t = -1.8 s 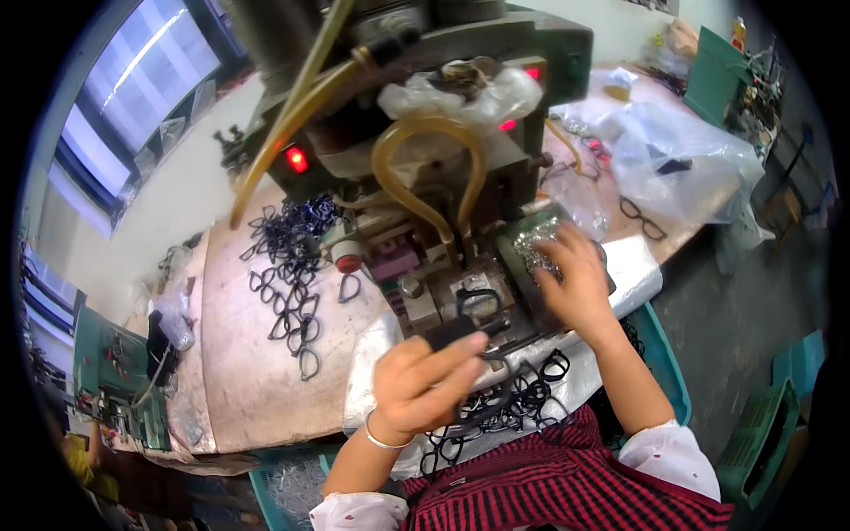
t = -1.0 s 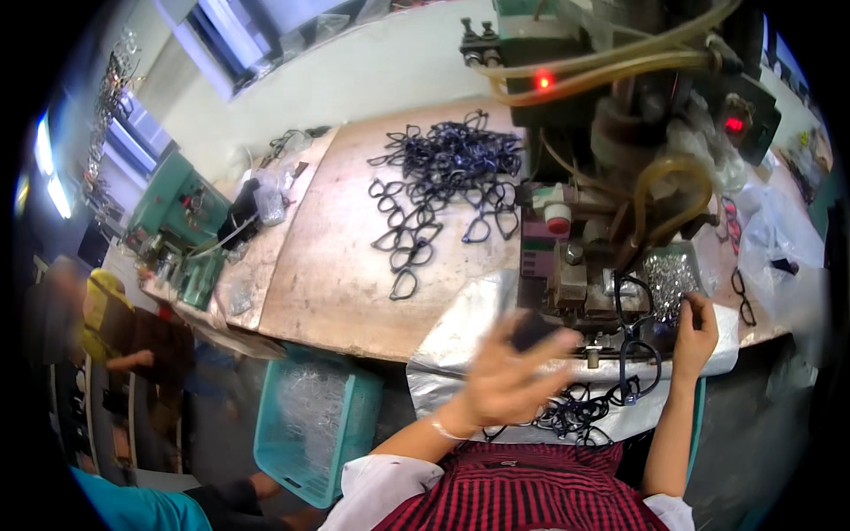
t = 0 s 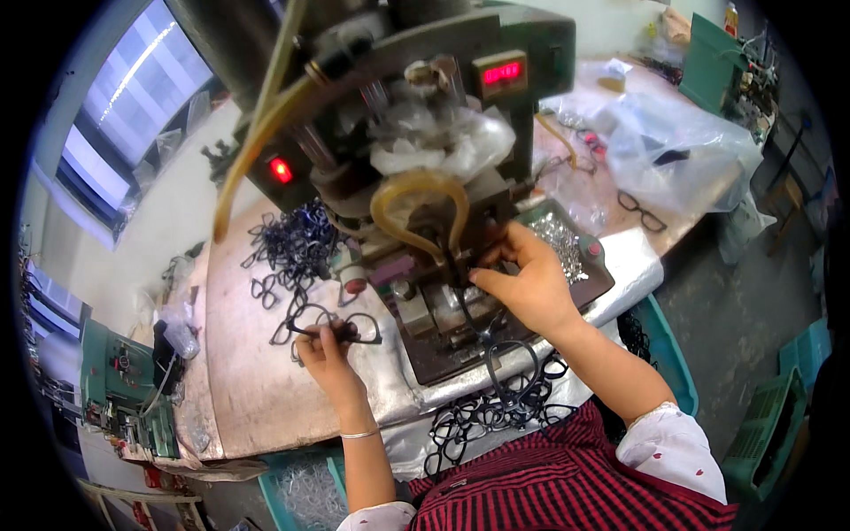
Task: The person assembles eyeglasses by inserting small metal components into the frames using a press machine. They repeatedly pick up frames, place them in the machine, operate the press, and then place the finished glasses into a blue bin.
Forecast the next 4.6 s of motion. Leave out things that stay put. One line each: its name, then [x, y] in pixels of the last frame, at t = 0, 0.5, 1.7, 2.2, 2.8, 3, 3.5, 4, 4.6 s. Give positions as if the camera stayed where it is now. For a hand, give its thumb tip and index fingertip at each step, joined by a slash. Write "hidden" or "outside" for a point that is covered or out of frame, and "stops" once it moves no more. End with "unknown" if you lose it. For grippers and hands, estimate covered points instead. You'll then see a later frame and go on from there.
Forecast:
black eyeglass frame: [336, 327] [336, 350] [504, 338] [504, 338] [504, 338] [504, 338] hidden hidden hidden
black eyeglass frame: hidden [292, 334] [292, 334] [294, 336] [289, 295] [291, 256] [498, 329] [505, 328] [516, 326]
black eyeglass frame: hidden hidden hidden hidden hidden hidden [312, 339] [312, 339] [313, 322]
left hand: [322, 325]/[321, 325] [384, 332]/[375, 321] [304, 341]/[286, 324] [294, 338]/[291, 339] [307, 286]/[314, 259] [299, 265]/[305, 239] [483, 318]/[514, 331] [490, 319]/[519, 328] [327, 331]/[318, 330]
right hand: [476, 275]/[479, 243] [491, 292]/[489, 244] [564, 244]/[564, 236] [584, 261]/[584, 253] [473, 266]/[479, 232] [467, 272]/[468, 241] [566, 232]/[564, 232] [561, 238]/[562, 233] [564, 261]/[563, 253]

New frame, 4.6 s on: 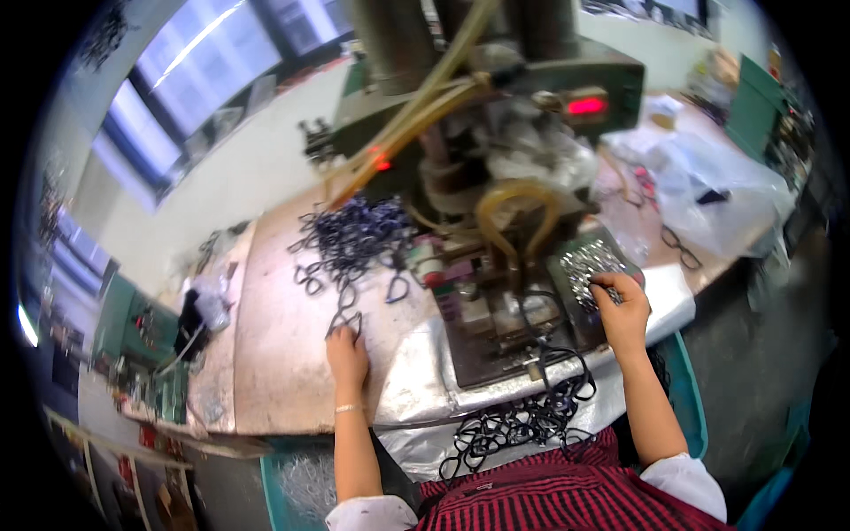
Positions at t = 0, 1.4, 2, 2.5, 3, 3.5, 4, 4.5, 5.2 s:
black eyeglass frame: [347, 327] [386, 261] [537, 339] [534, 341] [526, 345] [526, 345] [526, 345] hidden hidden
left hand: [358, 337]/[350, 335] [430, 293]/[413, 277] [530, 357]/[534, 354] [532, 353]/[532, 353] [354, 327]/[339, 312] [356, 306]/[350, 304] [366, 322]/[344, 328] [365, 289]/[372, 284] [325, 307]/[328, 312]
right hand: [597, 287]/[597, 279] [480, 287]/[487, 244] [596, 312]/[603, 295] [565, 287]/[571, 273] [565, 275]/[566, 268] [580, 293]/[581, 284] [509, 287]/[516, 251] [550, 304]/[551, 269] [589, 284]/[590, 279]

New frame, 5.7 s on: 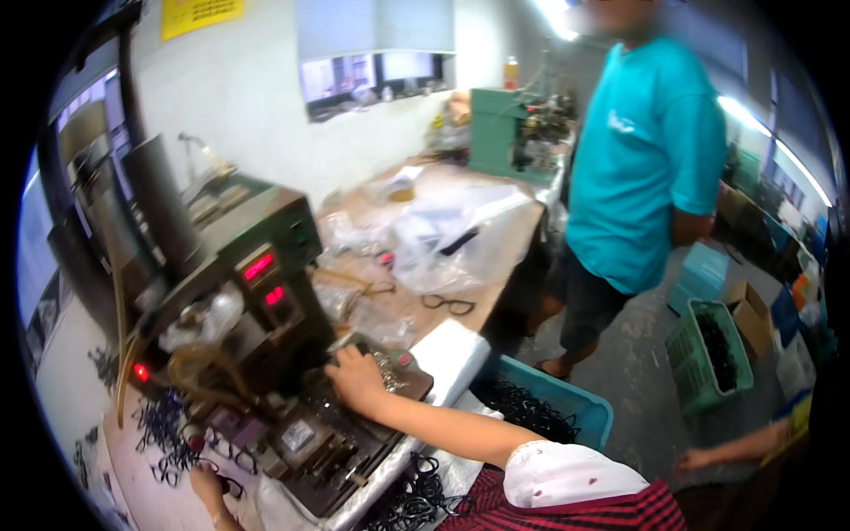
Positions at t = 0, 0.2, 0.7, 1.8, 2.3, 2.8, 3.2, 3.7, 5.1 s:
black eyeglass frame: [220, 479] [199, 502] [351, 450] [356, 451] [356, 451] hidden hidden hidden hidden
black eyeglass frame: [240, 451] [240, 451] [240, 451] [239, 466] [234, 477] [275, 477] [317, 458] [340, 451] [364, 483]
left hand: [204, 464]/[203, 472] [193, 504]/[189, 500] [355, 468]/[356, 467] [243, 476]/[240, 475] [228, 484]/[226, 483] [298, 490]/[295, 489] [339, 471]/[340, 469] [363, 486]/[350, 478] [211, 469]/[196, 465]
right hand: [335, 380]/[337, 376] [353, 393]/[355, 391] [392, 345]/[391, 340] [421, 380]/[417, 372] [315, 402]/[303, 366] [349, 427]/[323, 394] [377, 370]/[377, 356] [365, 388]/[366, 381] [301, 429]/[291, 388]

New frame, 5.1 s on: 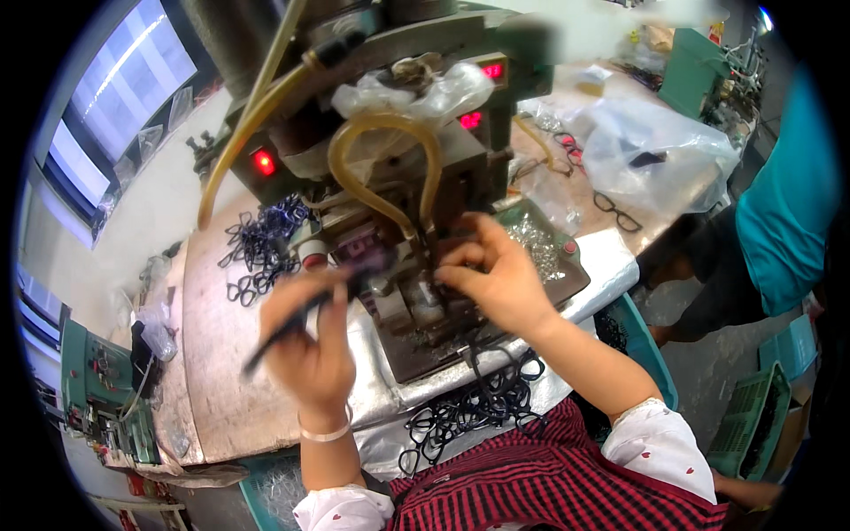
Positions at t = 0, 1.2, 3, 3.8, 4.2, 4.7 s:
black eyeglass frame: [313, 300] [475, 325] [475, 356] hidden hidden hidden
black eyeglass frame: hidden hidden [276, 278] [468, 326] [476, 327] [476, 327]
left hand: [328, 291]/[310, 283] [457, 307]/[488, 318] [312, 277]/[309, 248] [458, 308]/[488, 319] [351, 334]/[353, 331] [301, 294]/[296, 292]
right hand: [443, 274]/[448, 227] [535, 244]/[542, 239] [439, 275]/[446, 230] [517, 253]/[519, 243] [536, 248]/[538, 238] [546, 257]/[545, 249]

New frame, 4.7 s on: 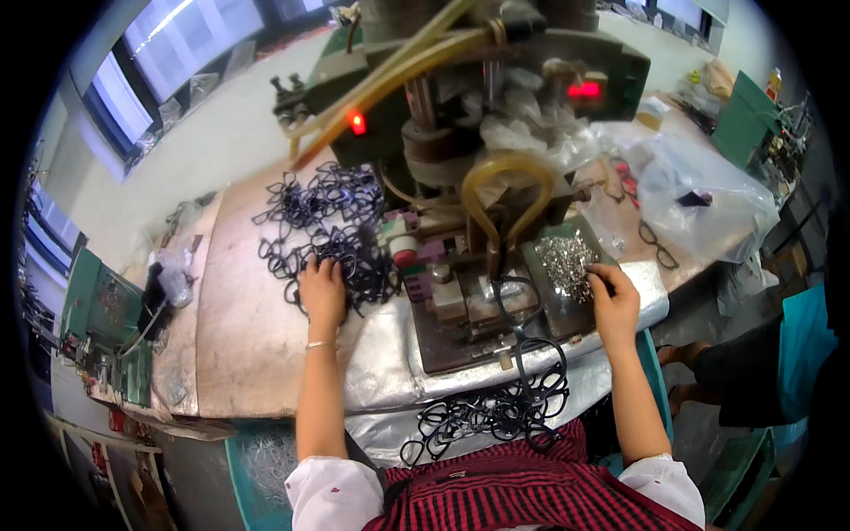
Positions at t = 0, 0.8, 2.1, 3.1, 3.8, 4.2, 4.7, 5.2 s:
black eyeglass frame: hidden [386, 234] [529, 338] [529, 338] hidden hidden hidden hidden
black eyeglass frame: hidden hidden [300, 344] [355, 307] [510, 329] [529, 328] [531, 337] [531, 337]
left hand: [334, 266]/[328, 263] [373, 253]/[348, 233] [306, 365]/[298, 353] [341, 302]/[337, 299] [488, 354]/[491, 352] [522, 353]/[532, 345] [340, 303]/[349, 291] [287, 271]/[292, 271]
right hand: [591, 278]/[592, 269] [507, 270]/[522, 217] [597, 266]/[597, 259] [513, 271]/[523, 239] [578, 278]/[583, 265] [584, 261]/[587, 256] [581, 270]/[583, 260] [595, 298]/[595, 286]

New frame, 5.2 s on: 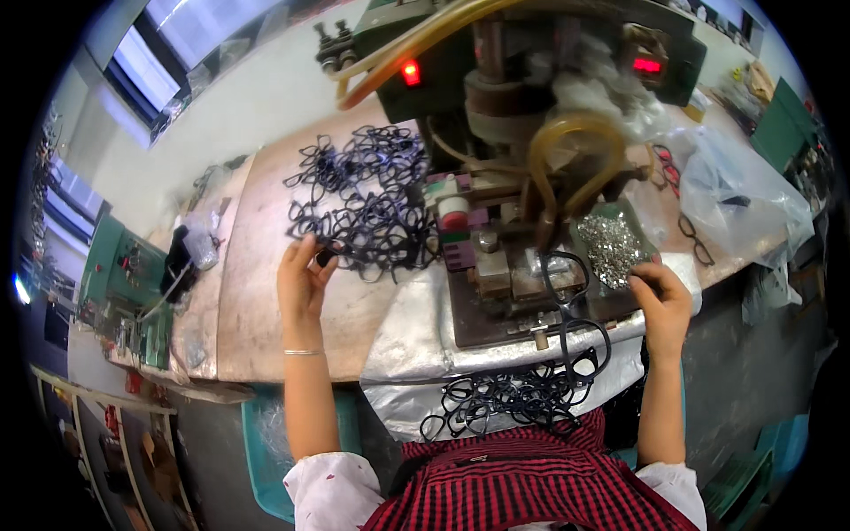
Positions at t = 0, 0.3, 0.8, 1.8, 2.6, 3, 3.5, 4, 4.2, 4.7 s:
black eyeglass frame: [323, 248] [363, 271] [445, 280] [571, 319] [571, 319] [571, 319] hidden hidden hidden hidden
black eyeglass frame: hidden hidden hidden hidden [347, 227] [411, 211] [564, 315] stops
left hand: [312, 238]/[317, 238] [326, 259]/[333, 253] [472, 284]/[452, 266] [350, 259]/[340, 253] [345, 243]/[346, 243] [393, 231]/[380, 208] [549, 333]/[559, 332] [524, 348]/[540, 336] [368, 275]/[365, 265] [381, 276]/[378, 267]
right hand: [630, 282]/[631, 269] [556, 245]/[565, 212] [575, 268]/[586, 231] [625, 258]/[626, 250] [568, 246]/[570, 218] [551, 244]/[558, 202] [615, 250]/[623, 245] [620, 242]/[620, 235] [616, 245]/[617, 236] [642, 289]/[643, 279]

